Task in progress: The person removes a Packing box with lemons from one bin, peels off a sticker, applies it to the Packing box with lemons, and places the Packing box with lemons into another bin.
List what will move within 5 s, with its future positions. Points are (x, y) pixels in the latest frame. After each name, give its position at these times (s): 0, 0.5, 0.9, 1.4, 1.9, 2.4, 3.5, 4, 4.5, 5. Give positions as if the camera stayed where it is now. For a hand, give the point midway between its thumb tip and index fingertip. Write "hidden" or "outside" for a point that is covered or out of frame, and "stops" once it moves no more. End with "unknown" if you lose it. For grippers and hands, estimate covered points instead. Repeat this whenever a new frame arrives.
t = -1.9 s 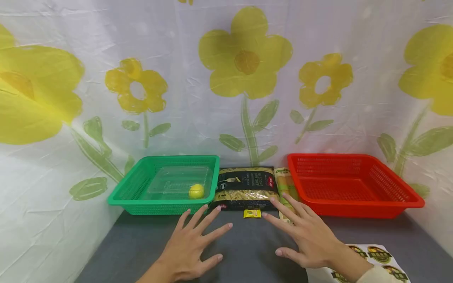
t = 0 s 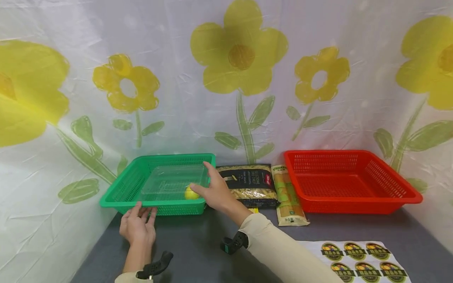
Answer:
clear plastic box with lemon: (173, 183) (173, 183) (171, 182) (168, 182) (163, 183) (165, 180) (179, 170) (196, 177) (212, 182) (228, 191)
right hand: (193, 170) (186, 169) (187, 173) (188, 173) (186, 175) (188, 167) (210, 157) (227, 165) (243, 172) (260, 182)

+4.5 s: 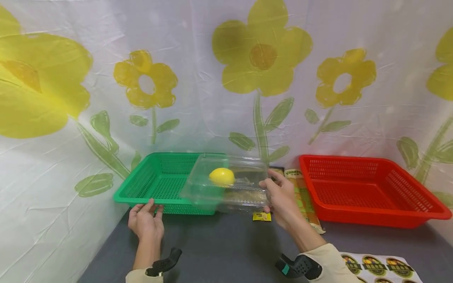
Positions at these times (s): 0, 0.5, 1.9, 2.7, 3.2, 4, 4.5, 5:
clear plastic box with lemon: (226, 183) (244, 194) (263, 233) (262, 236) (265, 237) stops
left hand: (145, 198) (145, 198) (145, 198) (149, 199) (168, 200) (212, 219) (214, 223) (216, 226)
right hand: (258, 175) (276, 187) (291, 225) (289, 227) (304, 224) (328, 242) (332, 253) (335, 256)

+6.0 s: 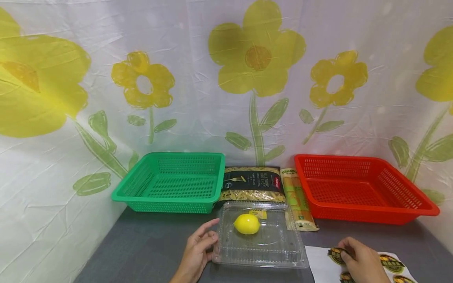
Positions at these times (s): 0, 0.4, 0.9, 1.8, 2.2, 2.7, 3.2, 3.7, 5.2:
round black and yellow sticker: (338, 255) (332, 245) (312, 222) (274, 211) (262, 215) (258, 219) stops
right hand: (331, 248) (325, 237) (305, 216) (268, 205) (257, 211) (253, 214) (252, 217) (253, 218) (267, 205)

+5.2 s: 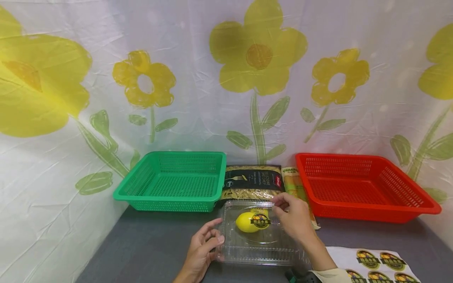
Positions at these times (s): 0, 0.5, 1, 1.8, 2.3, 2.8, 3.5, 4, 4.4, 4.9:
clear plastic box with lemon: (262, 233) (262, 232) (263, 233) (268, 217) (280, 193) (295, 170) (329, 166) (347, 175) (345, 180) (344, 183)
round black and yellow sticker: (260, 221) (260, 221) (260, 221) (263, 206) (276, 182) (291, 157) (324, 153) (345, 162) (349, 173) (346, 177)
left hand: (218, 225) (218, 223) (220, 224) (222, 212) (235, 187) (252, 163) (289, 155) (309, 161) (316, 167) (315, 173)
right hand: (268, 203) (326, 186) (369, 203) (375, 207) (375, 206) (377, 208) (376, 208) (375, 205) stops

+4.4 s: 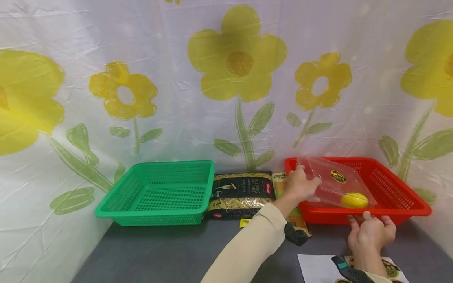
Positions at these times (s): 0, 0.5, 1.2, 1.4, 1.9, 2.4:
left hand: (305, 172) (304, 178) (293, 182) (280, 184) (233, 186) (218, 195)
right hand: (365, 207) (366, 208) (367, 208) (367, 209) (378, 217) (371, 200)

